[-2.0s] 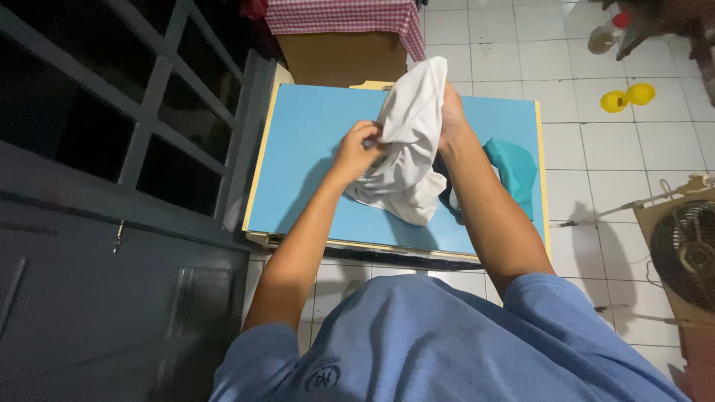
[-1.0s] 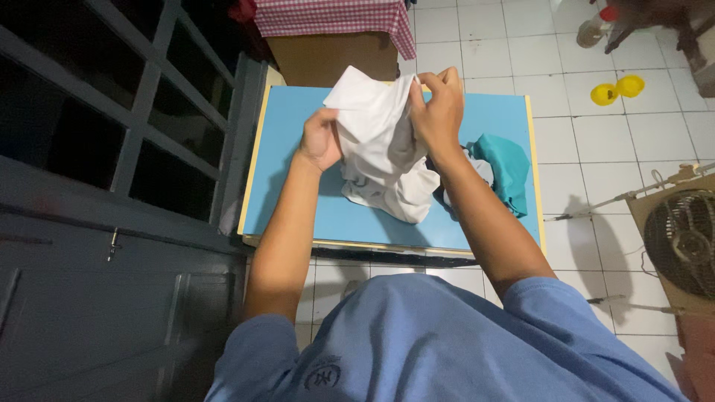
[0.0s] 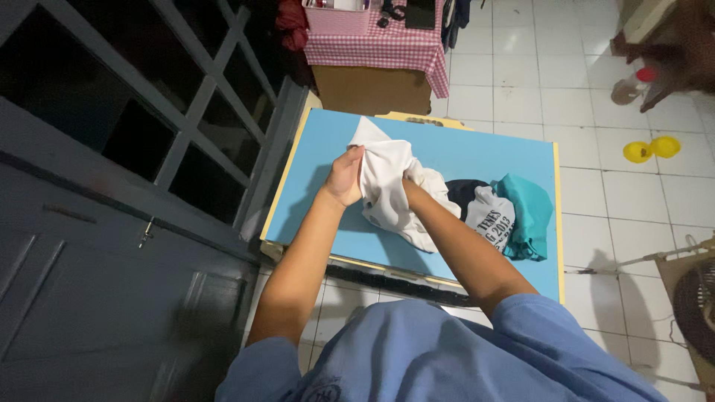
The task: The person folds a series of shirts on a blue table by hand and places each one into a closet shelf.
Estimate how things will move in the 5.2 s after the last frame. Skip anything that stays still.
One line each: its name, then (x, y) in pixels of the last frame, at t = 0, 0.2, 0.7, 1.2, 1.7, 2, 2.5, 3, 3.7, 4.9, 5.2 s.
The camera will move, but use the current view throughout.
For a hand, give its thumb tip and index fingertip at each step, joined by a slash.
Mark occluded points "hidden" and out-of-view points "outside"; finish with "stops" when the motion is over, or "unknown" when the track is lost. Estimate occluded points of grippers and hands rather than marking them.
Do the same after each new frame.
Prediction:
white T-shirt: (391, 184) (390, 185) (393, 175) (393, 196) (389, 186) (379, 180) (368, 195) (381, 204) (364, 179) (373, 210) (359, 199)
left hand: (359, 147)/(386, 145) (366, 147)/(387, 142) (350, 152)/(353, 138) (366, 128)/(367, 123) (370, 144)/(379, 156) (342, 105)/(369, 111) (327, 137)/(376, 125) (337, 163)/(395, 153) (323, 157)/(313, 161) (372, 160)/(368, 161) (352, 128)/(344, 151)
right hand: (369, 173)/(358, 167) (371, 179)/(360, 172) (465, 122)/(465, 119) (383, 149)/(387, 145) (407, 100)/(414, 88) (391, 132)/(381, 135) (350, 173)/(349, 168) (359, 167)/(361, 161) (412, 113)/(412, 105) (374, 135)/(373, 143) (371, 182)/(376, 172)

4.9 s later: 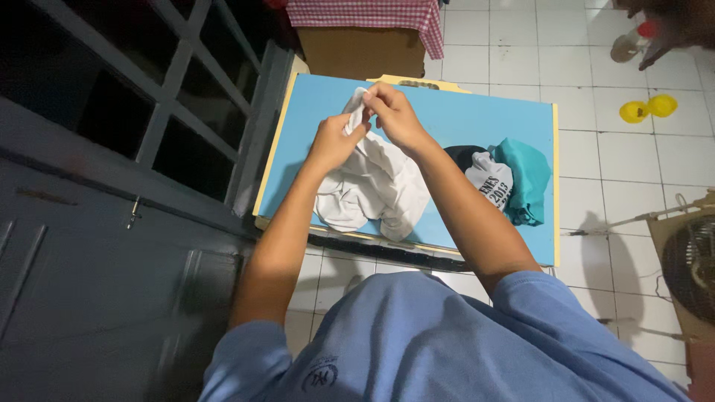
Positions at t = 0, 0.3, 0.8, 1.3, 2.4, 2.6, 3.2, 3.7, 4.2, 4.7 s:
white T-shirt: (369, 179) (354, 167) (343, 157) (341, 139) (378, 163) (379, 179) outside (396, 111) (401, 141) (407, 148)
left hand: (367, 125)/(362, 126) (344, 90)/(336, 116) (300, 73)/(312, 91) (214, 56)/(234, 65) (313, 174)/(297, 130) (314, 227)/(316, 201) outside (279, 160)/(282, 152) (279, 208)/(291, 200) (315, 149)/(316, 126)
right hand: (367, 97)/(367, 105) (366, 149)/(371, 138) (358, 158)/(355, 144) (419, 117)/(423, 109) (480, 140)/(482, 130) (479, 180)/(476, 161) outside (491, 162)/(485, 154) (498, 212)/(490, 199) (510, 170)/(515, 153)

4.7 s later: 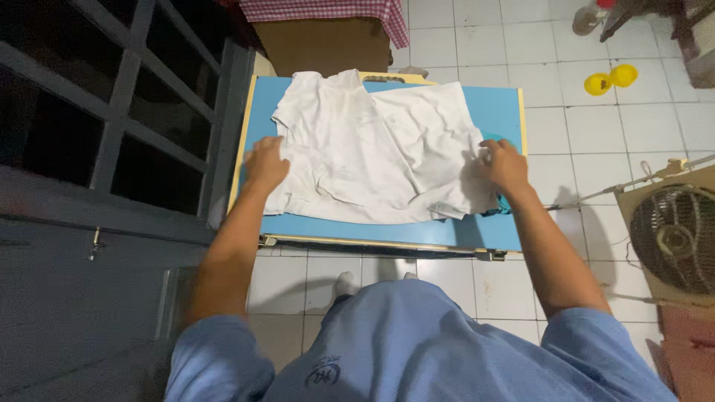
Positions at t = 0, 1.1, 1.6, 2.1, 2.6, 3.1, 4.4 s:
white T-shirt: (374, 151) (381, 169) (377, 165) (371, 169) (366, 169) (345, 169) (321, 158)
left hand: (280, 159)/(278, 135) (357, 95)/(368, 92) (317, 95)/(314, 91) (301, 197)/(292, 186) (330, 201)/(324, 187) (329, 202)/(327, 191) (302, 197)/(295, 178)
right hand: (478, 164)/(481, 147) (424, 112)/(426, 97) (460, 121)/(461, 112) (469, 172)/(485, 165) (464, 165)/(472, 156) (408, 144)/(408, 144) (324, 141)/(327, 131)

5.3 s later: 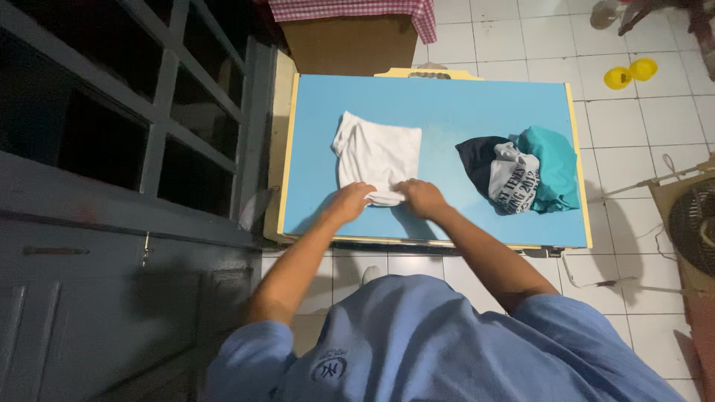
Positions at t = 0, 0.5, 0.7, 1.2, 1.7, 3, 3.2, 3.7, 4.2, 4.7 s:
white T-shirt: (377, 156) (383, 162) (374, 160) (351, 177) (357, 281) outside outside outside hidden hidden
left hand: (368, 201)/(373, 190) (373, 163)/(367, 140) (374, 179)/(368, 160) (345, 189)/(358, 192) (360, 291)/(332, 281) outside outside outside unknown
right hand: (402, 203)/(393, 188) (399, 161)/(430, 140) (388, 165)/(424, 151) (371, 178)/(357, 181) (385, 257)/(357, 253) outside outside outside outside outside

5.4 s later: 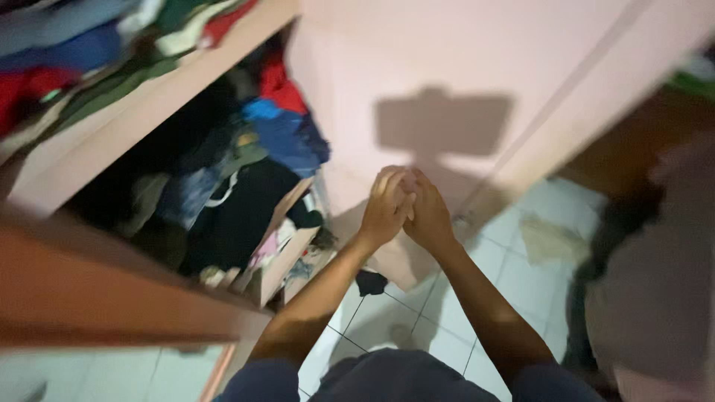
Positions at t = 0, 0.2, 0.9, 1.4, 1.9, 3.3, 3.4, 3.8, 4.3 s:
left hand: (412, 200)/(402, 177) (469, 259)/(472, 232) outside unknown
right hand: (402, 214)/(403, 184) (452, 267)/(464, 234) outside unknown

